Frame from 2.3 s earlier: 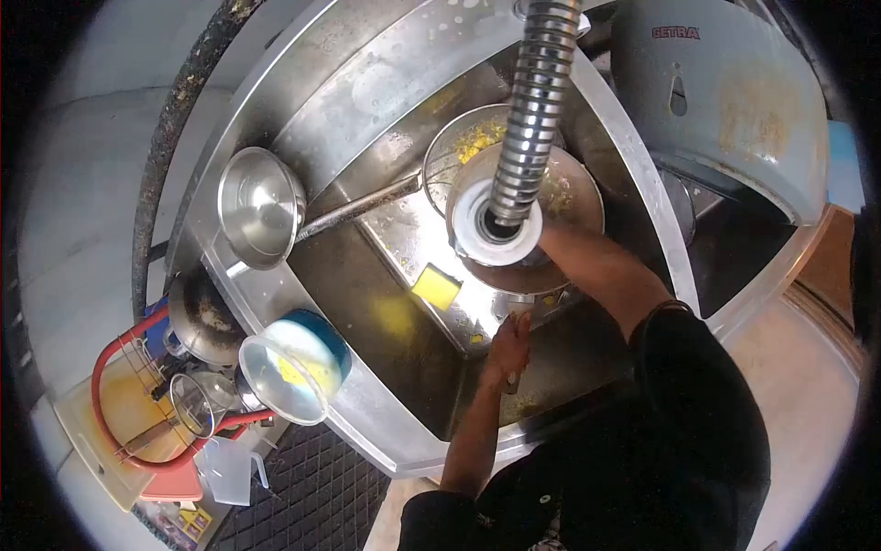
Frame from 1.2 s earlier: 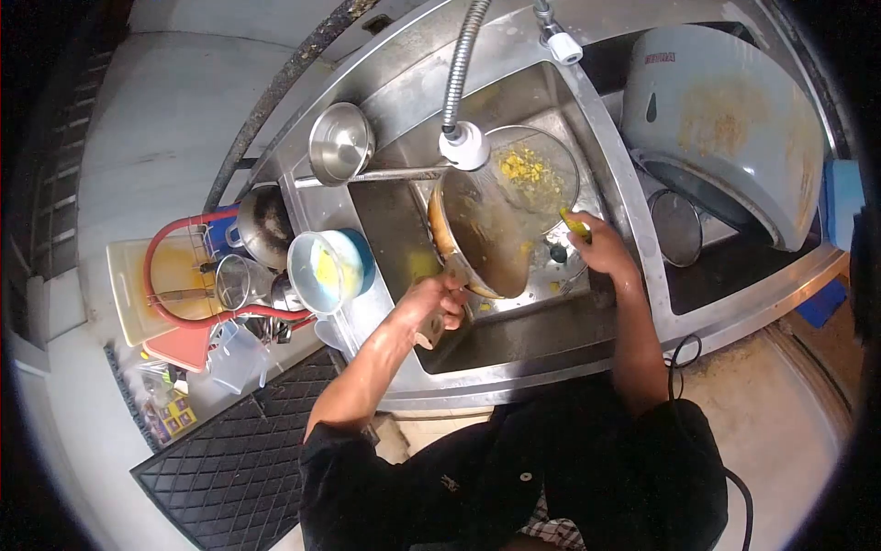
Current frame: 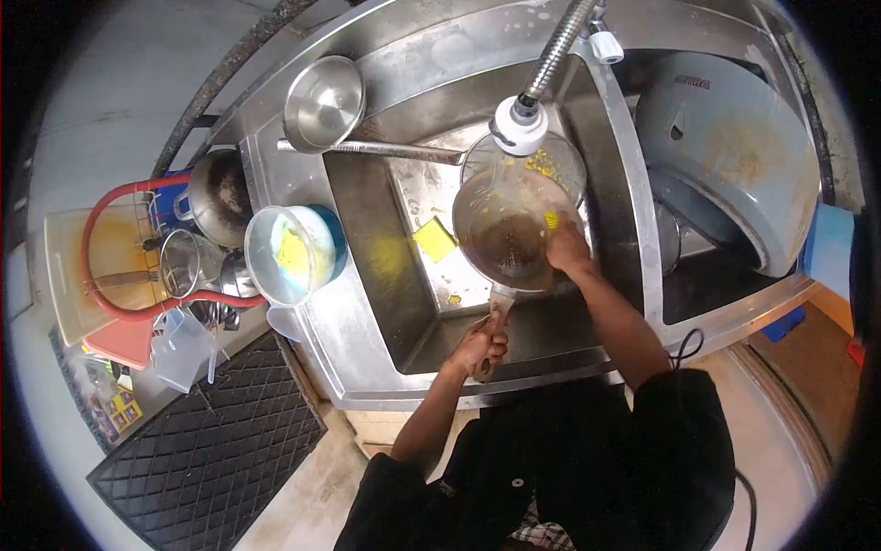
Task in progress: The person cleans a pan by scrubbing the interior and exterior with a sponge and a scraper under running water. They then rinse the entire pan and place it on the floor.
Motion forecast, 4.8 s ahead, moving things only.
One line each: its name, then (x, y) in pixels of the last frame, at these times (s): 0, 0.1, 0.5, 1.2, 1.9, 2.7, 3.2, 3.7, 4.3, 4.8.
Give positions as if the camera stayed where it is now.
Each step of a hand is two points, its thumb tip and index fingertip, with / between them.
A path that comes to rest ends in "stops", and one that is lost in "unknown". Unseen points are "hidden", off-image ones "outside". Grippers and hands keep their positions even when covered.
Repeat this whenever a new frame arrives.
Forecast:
brown frying pan with beige handle: (515, 230) (517, 228) (513, 219) (517, 218) (519, 223) (519, 223) (541, 241) (543, 225) (549, 195) (546, 204)
scraper with yellow and black handle: (551, 220) (545, 223) (526, 221) (486, 227) (523, 223) (485, 317) (542, 226) stops
yellow sponge: (435, 240) (435, 240) (435, 240) (435, 240) (435, 240) (443, 246) (535, 252) (483, 255) hidden hidden
left hand: (499, 312)/(508, 324) (496, 310)/(509, 326) (500, 307)/(506, 324) (503, 306)/(504, 324) (458, 270)/(439, 250) (439, 249)/(424, 243) (485, 294)/(482, 276) (476, 288)/(470, 302) (484, 272)/(475, 294) (483, 277)/(480, 289)
right hand: (557, 237)/(568, 216) (544, 237)/(548, 217) (518, 227)/(522, 222) (489, 231)/(492, 230) (523, 233)/(520, 218) (498, 328)/(480, 321) (539, 236)/(546, 237) (489, 256)/(479, 250) (484, 215)/(479, 210) (496, 198)/(497, 186)

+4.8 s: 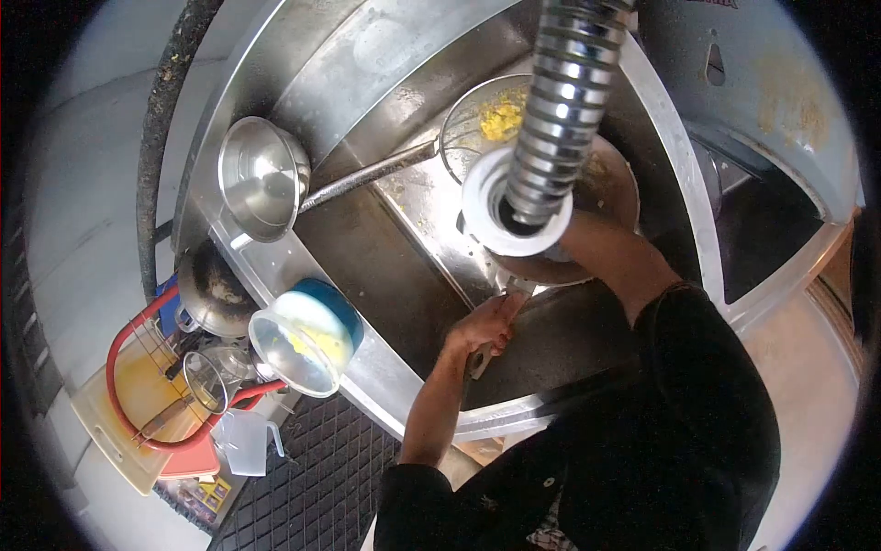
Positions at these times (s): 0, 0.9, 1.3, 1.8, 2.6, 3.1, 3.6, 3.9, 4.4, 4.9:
brown frying pan with beige handle: (571, 214) (556, 212) (545, 216) (538, 225) (535, 246) (502, 280) (497, 339) (486, 390) (512, 345) (487, 327)
scraper with yellow and black handle: (567, 210) (567, 210) (567, 210) (567, 210) (567, 210) (488, 210) (596, 222) (595, 239) hidden hidden
yellow sponge: hidden (494, 213) (493, 226) (492, 243) (538, 263) (503, 243) (595, 272) (591, 259) (585, 241) (594, 276)
left hand: (516, 299)/(517, 307) (528, 292)/(528, 307) (524, 294)/(526, 301) (527, 303)/(526, 299) (522, 312)/(528, 311) (509, 356)/(506, 336) (510, 392)/(488, 380) (495, 415)/(471, 407) (477, 372)/(487, 360) (452, 269)/(457, 270)
right hand: (504, 183)/(501, 168) (496, 201)/(493, 177) (501, 192)/(496, 175) (492, 254)/(480, 243) (540, 264)/(529, 256) (492, 240)/(493, 224) (578, 252)/(596, 226) (594, 268)/(599, 254) (569, 227)/(572, 208) (580, 273)/(580, 259)

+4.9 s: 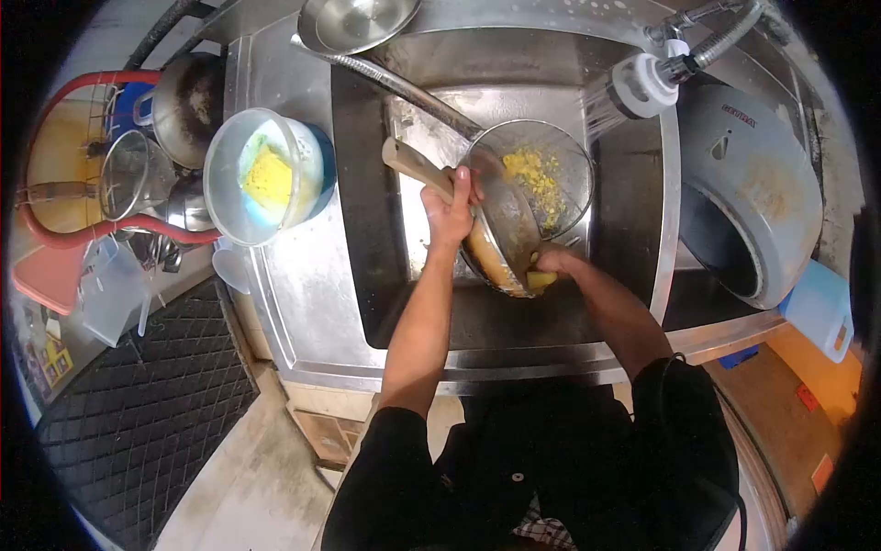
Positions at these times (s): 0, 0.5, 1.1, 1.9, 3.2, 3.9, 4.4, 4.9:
brown frying pan with beige handle: (498, 223) (485, 229) (483, 232) (482, 230) (492, 226) (491, 228) (488, 231) (484, 233)
yellow sponge: (541, 278) (507, 263) (520, 222) (526, 246) (519, 202) (525, 216) (507, 186) (546, 223)
left hand: (473, 172)/(471, 179) (434, 172)/(442, 187) (436, 180)/(452, 201) (433, 185)/(451, 206) (432, 174)/(452, 196) (442, 173)/(452, 193) (436, 185)/(450, 203) (436, 179)/(452, 200)
right hand: (530, 270)/(532, 261) (520, 269)/(512, 264) (525, 231)/(525, 227) (535, 252)/(531, 251) (527, 211)/(523, 207) (529, 224)/(524, 217) (512, 203)/(510, 194) (538, 228)/(548, 229)

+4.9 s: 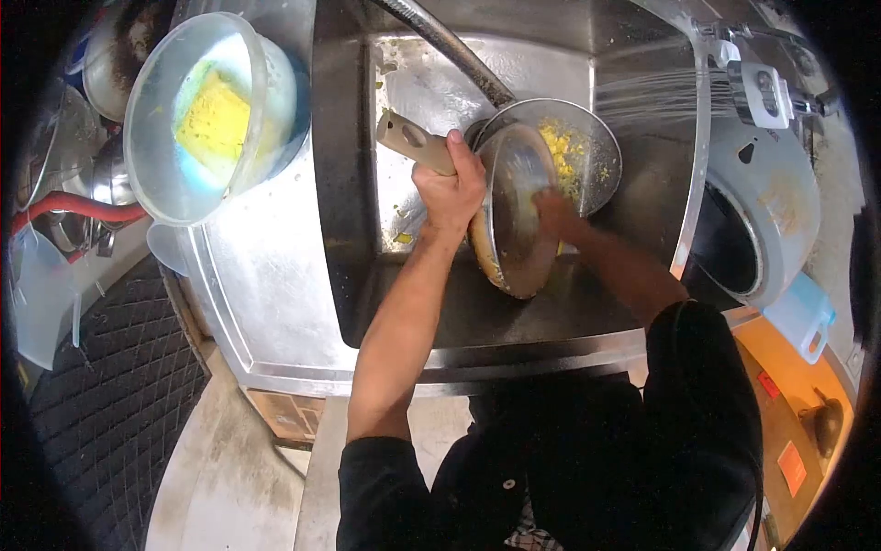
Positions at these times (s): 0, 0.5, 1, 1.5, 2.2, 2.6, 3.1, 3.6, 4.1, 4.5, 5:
brown frying pan with beige handle: (515, 209) (518, 216) (527, 222) (542, 223) (555, 218) (557, 225) (575, 185) (614, 162) (547, 217) (522, 235) (593, 234)
yellow sponge: (542, 196) (546, 207) (531, 241) (512, 255) (509, 179) (562, 202) (595, 194) (534, 256) (525, 258) (525, 258) hidden
left hand: (458, 132)/(472, 162) (453, 132)/(467, 160) (463, 131)/(475, 159) (458, 147)/(466, 170) (453, 151)/(455, 179) (438, 143)/(451, 172) (287, 167)/(341, 230) (189, 194)/(321, 288) (203, 349)/(294, 377) (173, 436)/(265, 438) (355, 256)/(397, 307)
right hand: (534, 201)/(542, 202) (542, 223)/(538, 220) (537, 242)/(534, 236) (519, 267)/(514, 261) (512, 170)/(517, 166) (556, 198)/(566, 182) (605, 176)/(594, 182) (542, 229)/(548, 222) (543, 251)/(548, 246) (539, 239)/(543, 235) (560, 227)/(573, 218)

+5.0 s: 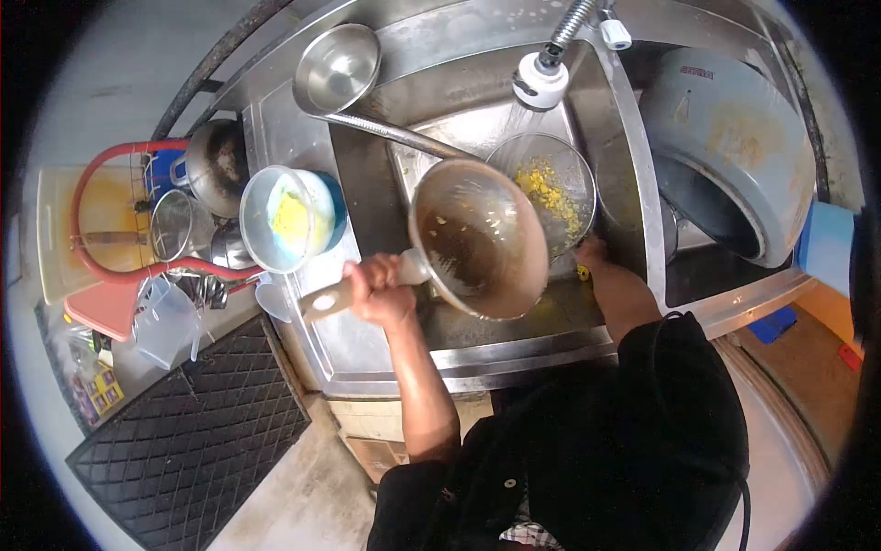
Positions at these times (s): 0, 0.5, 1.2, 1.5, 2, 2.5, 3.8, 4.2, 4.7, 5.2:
brown frying pan with beige handle: (478, 238) (507, 233) (505, 236) (507, 232) (516, 230) (521, 226) (523, 226) (522, 226) (520, 225) (505, 222)
scraper with yellow and black handle: (584, 267) (570, 271) (549, 229) (551, 234) (548, 246) (508, 235) (497, 244) (512, 228) (539, 234) (537, 227)
left hand: (341, 265)/(369, 290) (406, 204)/(416, 223) (430, 209)/(443, 228) (439, 186)/(460, 205) (429, 201)/(453, 216) (435, 200)/(449, 219) (434, 201)/(449, 221) (432, 203)/(444, 221) (438, 201)/(450, 221) (436, 192)/(451, 213)
right hand: (573, 248)/(585, 238) (574, 255)/(572, 230) (549, 244)/(560, 242) (552, 246)/(566, 247) (535, 241)/(543, 231) (506, 216)/(510, 217) (497, 207)/(498, 212) (495, 205)/(498, 212) (530, 223)/(530, 212) (527, 220)/(533, 216)

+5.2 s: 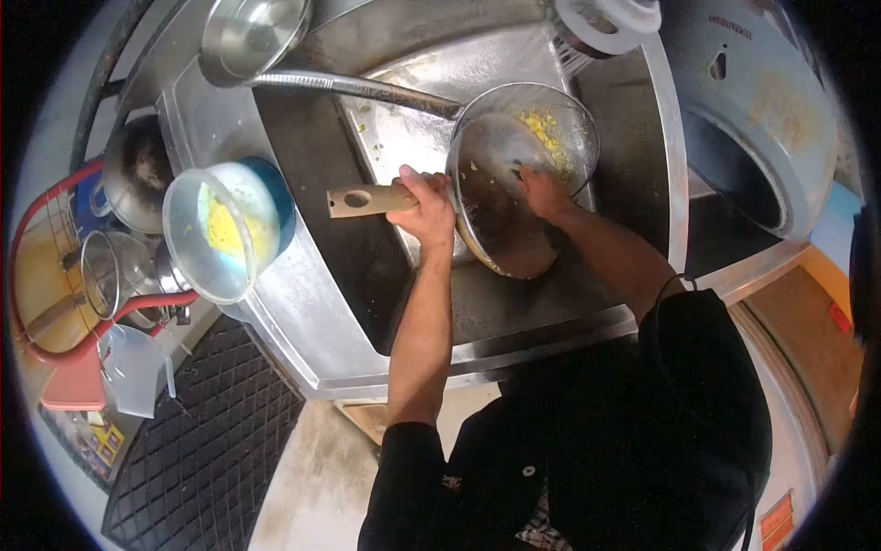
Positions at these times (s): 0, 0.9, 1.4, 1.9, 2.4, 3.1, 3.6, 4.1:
brown frying pan with beige handle: (505, 196) (490, 208) (489, 204) (489, 211) (488, 209) stops
scraper with yellow and black handle: (529, 182) (545, 168) (549, 209) (550, 204) (543, 196) (547, 223) (540, 198) (552, 200)
right hand: (518, 175)/(523, 169) (538, 185)/(545, 178) (547, 203)/(550, 193) (551, 218)/(552, 215) (537, 206)/(547, 201) (541, 223)/(548, 216) (528, 182)/(533, 168) (537, 183)/(545, 184)

